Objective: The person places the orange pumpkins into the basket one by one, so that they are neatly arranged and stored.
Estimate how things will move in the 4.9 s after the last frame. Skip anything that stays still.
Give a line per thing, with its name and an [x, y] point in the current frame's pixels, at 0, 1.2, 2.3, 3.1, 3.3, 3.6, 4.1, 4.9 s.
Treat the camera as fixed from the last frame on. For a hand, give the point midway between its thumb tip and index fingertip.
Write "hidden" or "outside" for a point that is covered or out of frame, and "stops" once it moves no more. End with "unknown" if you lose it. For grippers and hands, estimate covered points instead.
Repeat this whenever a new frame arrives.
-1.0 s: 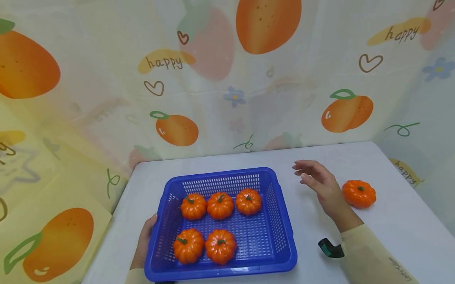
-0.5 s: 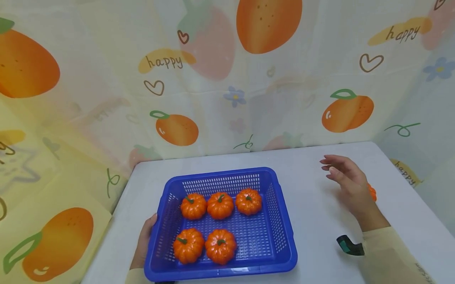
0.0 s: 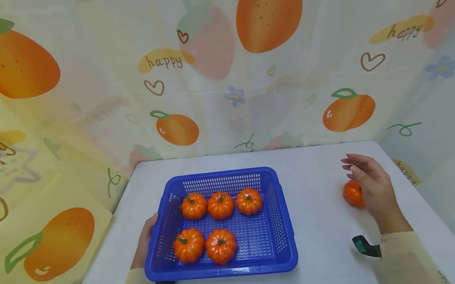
small orange pumpkin: [355, 194] [355, 194] [360, 193] [359, 194] [355, 193] [351, 193] [341, 189] [327, 188]
right hand: [342, 160] [356, 174] [351, 180] [351, 179] [348, 179] [343, 178] [333, 177] [320, 176]

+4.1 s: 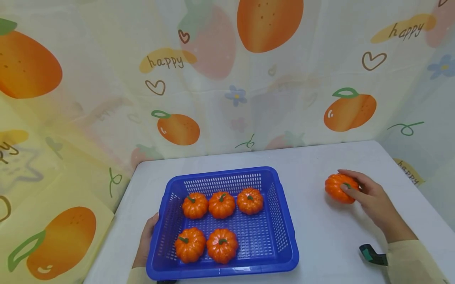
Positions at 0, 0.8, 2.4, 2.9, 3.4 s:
small orange pumpkin: [341, 189] [328, 187] [282, 209] [268, 222] [257, 231]
right hand: [334, 177] [321, 176] [274, 200] [259, 212] [247, 221]

